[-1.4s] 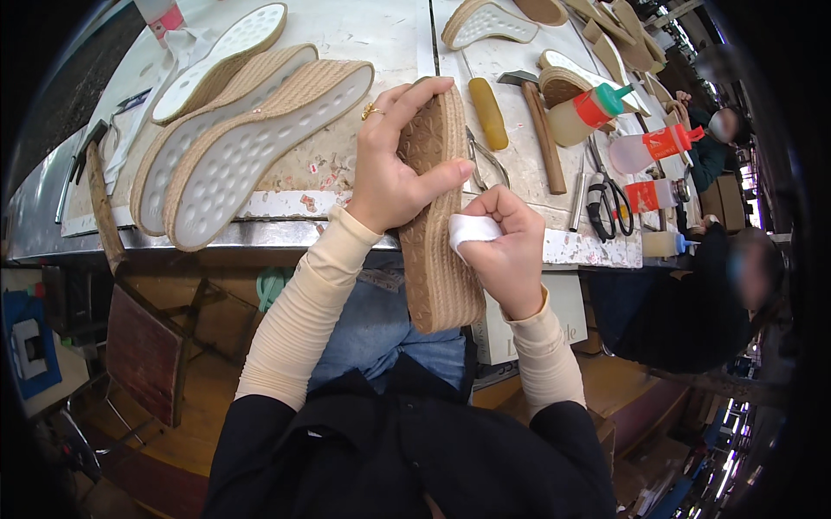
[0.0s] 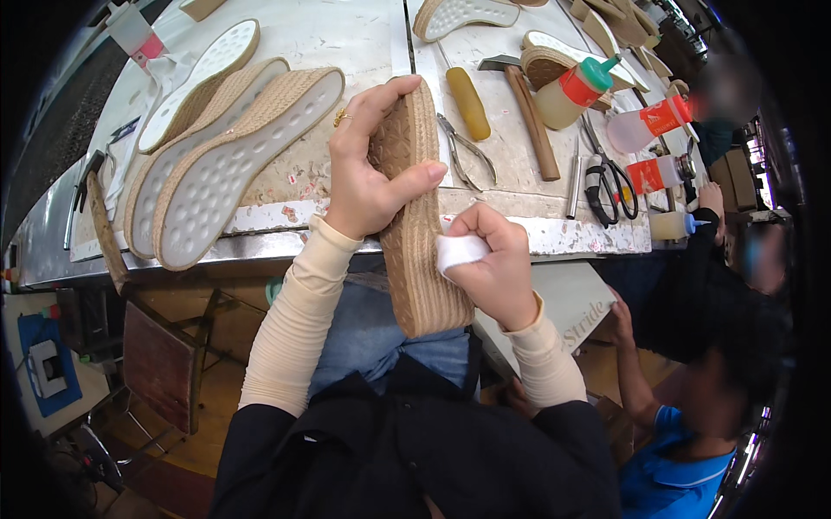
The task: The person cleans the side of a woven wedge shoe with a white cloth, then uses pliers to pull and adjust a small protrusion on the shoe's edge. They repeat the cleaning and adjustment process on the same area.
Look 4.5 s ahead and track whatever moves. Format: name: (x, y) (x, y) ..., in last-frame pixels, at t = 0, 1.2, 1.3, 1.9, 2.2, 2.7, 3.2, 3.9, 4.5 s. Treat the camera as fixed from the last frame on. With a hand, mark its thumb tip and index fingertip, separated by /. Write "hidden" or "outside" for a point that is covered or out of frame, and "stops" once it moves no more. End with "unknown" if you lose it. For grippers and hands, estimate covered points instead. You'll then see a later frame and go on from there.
white cloth: (460, 252) (465, 282) (463, 280) (473, 275) (456, 262) (463, 272) (461, 269) (463, 275) (494, 268)
right hand: (444, 253)/(456, 244) (439, 274)/(454, 259) (440, 274)/(454, 259) (466, 278)/(466, 261) (442, 267)/(448, 251) (444, 271)/(457, 260) (438, 268)/(460, 259) (439, 268)/(459, 262) (479, 269)/(486, 256)

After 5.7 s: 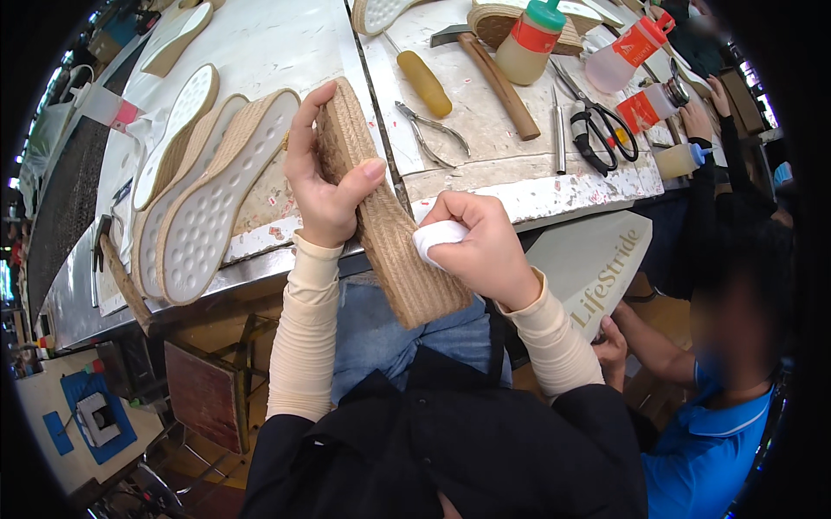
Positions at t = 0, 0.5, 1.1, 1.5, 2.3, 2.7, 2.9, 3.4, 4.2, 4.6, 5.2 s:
woven wedge shoe sole: (380, 215) (385, 213) (380, 236) (367, 232) (364, 216) stops
white cloth: (439, 237) (444, 240) (519, 173) (514, 173) (676, 152) (662, 155) (668, 150) (660, 138) (423, 216) (418, 210) (418, 209)
left hand: (377, 162)/(332, 85) (383, 162)/(337, 90) (349, 160)/(313, 93) (340, 162)/(292, 83) (345, 160)/(303, 100) (348, 159)/(305, 97) (350, 155)/(307, 96) (355, 153)/(308, 95) (369, 152)/(316, 96) stops
right hand: (429, 247)/(427, 237) (427, 249)/(430, 230) (514, 170)/(508, 157) (508, 165)/(505, 158) (704, 101)/(699, 99) (670, 86)/(673, 108) (679, 82)/(674, 94) (677, 102)/(668, 82) (402, 219)/(415, 207) (405, 222)/(416, 208) (410, 221)/(415, 207)

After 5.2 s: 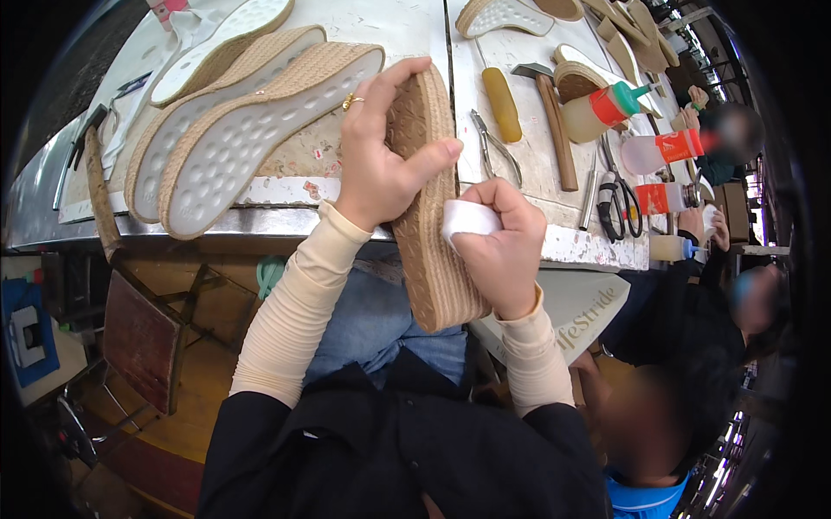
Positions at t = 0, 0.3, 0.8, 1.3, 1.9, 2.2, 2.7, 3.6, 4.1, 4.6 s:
white cloth: (469, 219) (467, 216) (472, 234) (463, 218) (458, 213) (459, 214) (460, 224) (469, 237) (458, 214) (463, 229)

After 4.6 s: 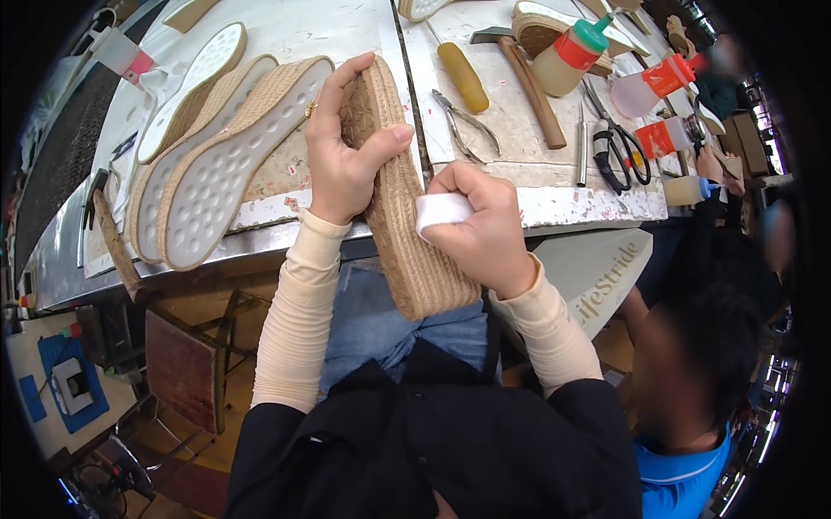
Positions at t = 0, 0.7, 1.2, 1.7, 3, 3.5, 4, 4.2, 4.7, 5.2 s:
white cloth: (441, 210) (436, 199) (542, 147) (544, 165) (444, 216) (446, 216) (447, 212) (437, 205) (443, 210) (437, 203)
left hand: (405, 131)/(372, 61) (404, 127)/(371, 61) (392, 131)/(360, 62) (379, 138)/(334, 63) (393, 132)/(347, 66) (403, 133)/(360, 63) stops
right hand: (422, 211)/(433, 196) (420, 201)/(431, 188) (546, 129)/(528, 120) (547, 140)/(526, 136) (433, 214)/(427, 191) (430, 216)/(435, 198) (431, 212)/(436, 198) (431, 210)/(434, 193) stops

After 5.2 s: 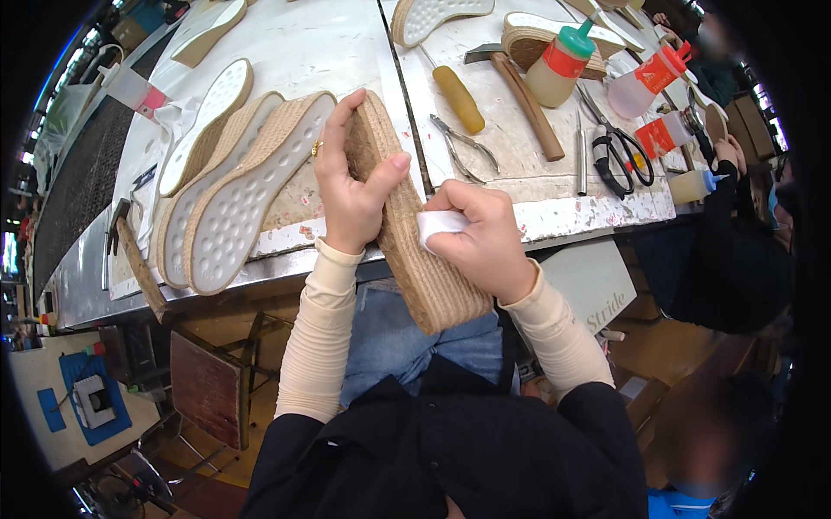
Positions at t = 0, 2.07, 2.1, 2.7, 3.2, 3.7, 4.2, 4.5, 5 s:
woven wedge shoe sole: (400, 218) (401, 223) (401, 224) (401, 218) (407, 216) (401, 219) (389, 220) (386, 211) (386, 170)
white cloth: (440, 224) (432, 228) (432, 227) (425, 214) (432, 219) (521, 180) (545, 212) (526, 159) (526, 159)
left hand: (403, 156)/(361, 96) (407, 157)/(365, 96) (408, 159)/(366, 98) (411, 158)/(368, 95) (411, 157)/(367, 98) (383, 160)/(338, 99) (348, 163)/(309, 103) (355, 142)/(322, 89) (379, 100)/(357, 48)
right hand: (430, 230)/(435, 219) (430, 227)/(441, 216) (429, 227)/(441, 216) (428, 219)/(441, 209) (444, 215)/(451, 209) (527, 169)/(521, 148) (511, 95)/(504, 79) (518, 162)/(511, 153) (585, 181)/(590, 170)

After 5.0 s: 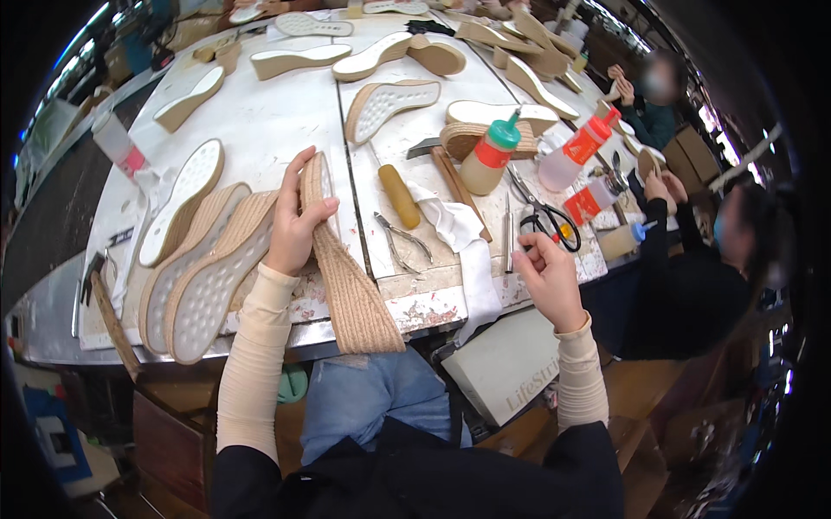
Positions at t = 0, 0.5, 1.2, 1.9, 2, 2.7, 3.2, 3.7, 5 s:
silver pointed metal tool: (508, 241) (562, 247) (423, 201) (400, 202) (401, 201) (400, 198) (396, 194) (395, 198) (394, 200)
left hand: (331, 200)/(315, 148) (341, 195)/(320, 155) (330, 192)/(317, 162) (324, 192)/(316, 167) stops
right hand: (513, 257)/(518, 247) (582, 234)/(580, 231) (407, 244)/(416, 223) (361, 248)/(368, 225) (358, 245)/(364, 226) (361, 239)/(368, 218) (361, 234)/(370, 214) (361, 239)/(371, 216) (366, 236)/(376, 210)

